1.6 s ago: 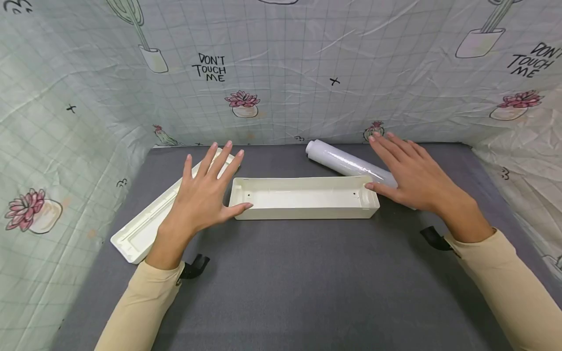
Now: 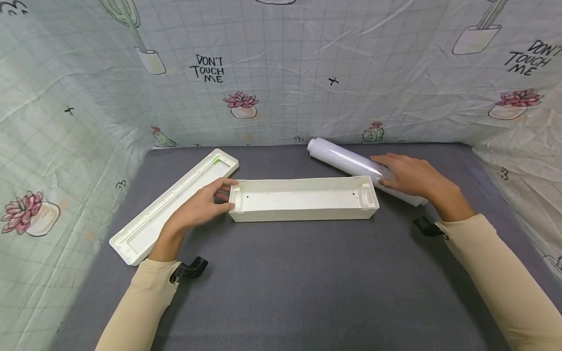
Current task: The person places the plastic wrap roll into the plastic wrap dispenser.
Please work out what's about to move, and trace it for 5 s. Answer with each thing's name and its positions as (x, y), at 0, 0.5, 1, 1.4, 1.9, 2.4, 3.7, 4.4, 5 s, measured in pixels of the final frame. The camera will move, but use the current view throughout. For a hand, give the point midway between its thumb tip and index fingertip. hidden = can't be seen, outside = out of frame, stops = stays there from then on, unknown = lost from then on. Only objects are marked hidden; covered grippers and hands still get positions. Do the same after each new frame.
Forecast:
plastic wrap roll: (366, 171) (369, 167) (369, 165) (370, 164) (370, 164) (371, 164) (378, 160) (378, 157) (373, 158)
right hand: (375, 171) (368, 164) (361, 160) (357, 159) (357, 159) (357, 158) (363, 156) (363, 154) (358, 156)

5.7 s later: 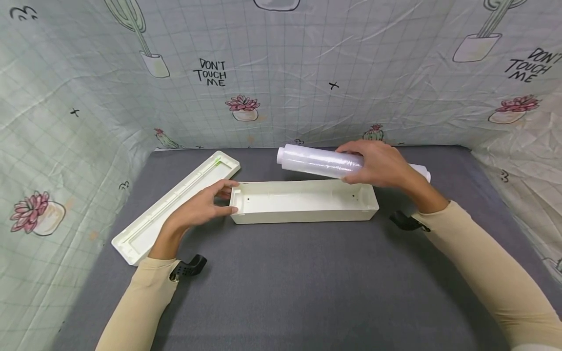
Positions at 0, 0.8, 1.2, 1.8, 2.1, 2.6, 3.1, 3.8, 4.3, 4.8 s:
plastic wrap roll: (353, 167) (335, 174) (326, 177) (315, 184) (310, 186) (306, 190) (305, 195) (302, 197) stops
right hand: (339, 166) (321, 175) (314, 178) (303, 186) (299, 188) (293, 192) (293, 196) (288, 198) (290, 201) (295, 200)

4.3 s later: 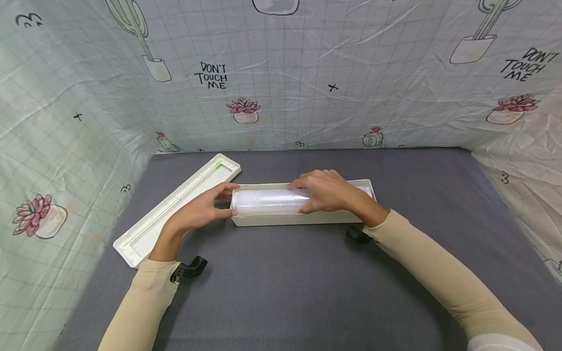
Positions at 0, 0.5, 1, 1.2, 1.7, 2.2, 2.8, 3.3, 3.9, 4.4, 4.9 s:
left hand: (237, 199) (237, 199) (236, 199) (236, 198) (235, 200) (238, 197) (238, 199) (238, 198) (238, 199) (229, 197) (211, 189)
right hand: (291, 201) (296, 201) (317, 190) (326, 184) (349, 181) (365, 177) (366, 182) stops

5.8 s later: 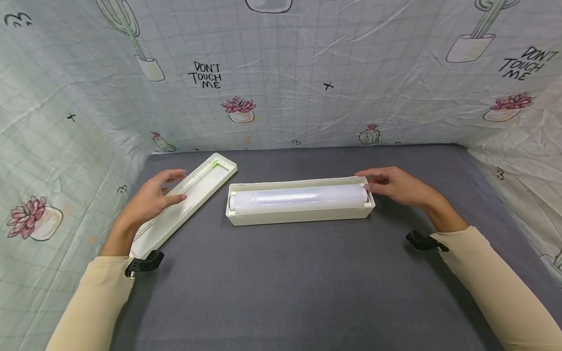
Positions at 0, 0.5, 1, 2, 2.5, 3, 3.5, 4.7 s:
white dispenser lid with green label: (175, 210) (175, 210) (176, 209) (180, 207) (182, 205) (187, 199) (196, 187) (238, 167)
left hand: (182, 185) (178, 189) (171, 197) (175, 191) (175, 195) (177, 190) (182, 176) (224, 156)
right hand: (360, 182) (359, 183) (359, 182) (359, 182) (358, 181) (358, 180) (358, 180) (322, 143)

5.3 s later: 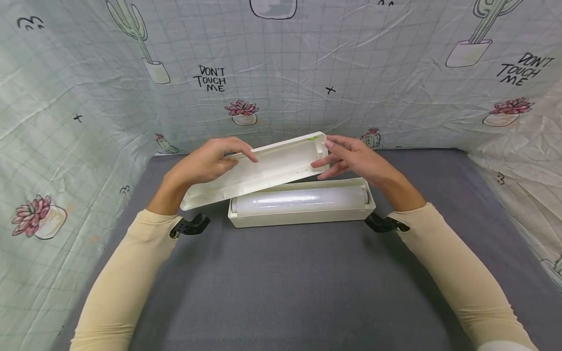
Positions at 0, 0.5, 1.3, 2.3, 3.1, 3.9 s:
white dispenser lid with green label: (257, 171) (264, 172) (281, 162) (293, 155) (299, 153) (300, 153)
left hand: (243, 162) (250, 166) (230, 155) (216, 152) (222, 160) (223, 159)
right hand: (323, 140) (325, 148) (347, 147) (366, 138) (372, 139) (369, 146)

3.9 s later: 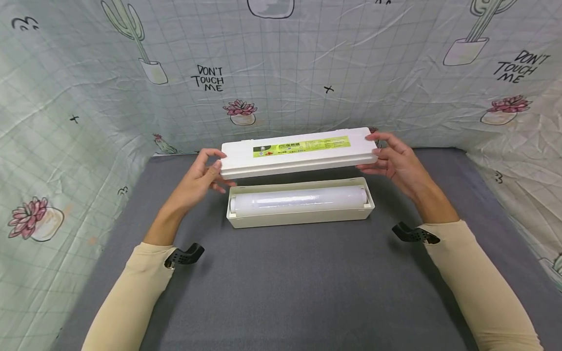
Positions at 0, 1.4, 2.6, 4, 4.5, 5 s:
white dispenser lid with green label: (299, 152) (299, 173) (302, 193) stops
left hand: (222, 159) (233, 178) (238, 198) stops
right hand: (369, 144) (357, 167) (357, 190) stops

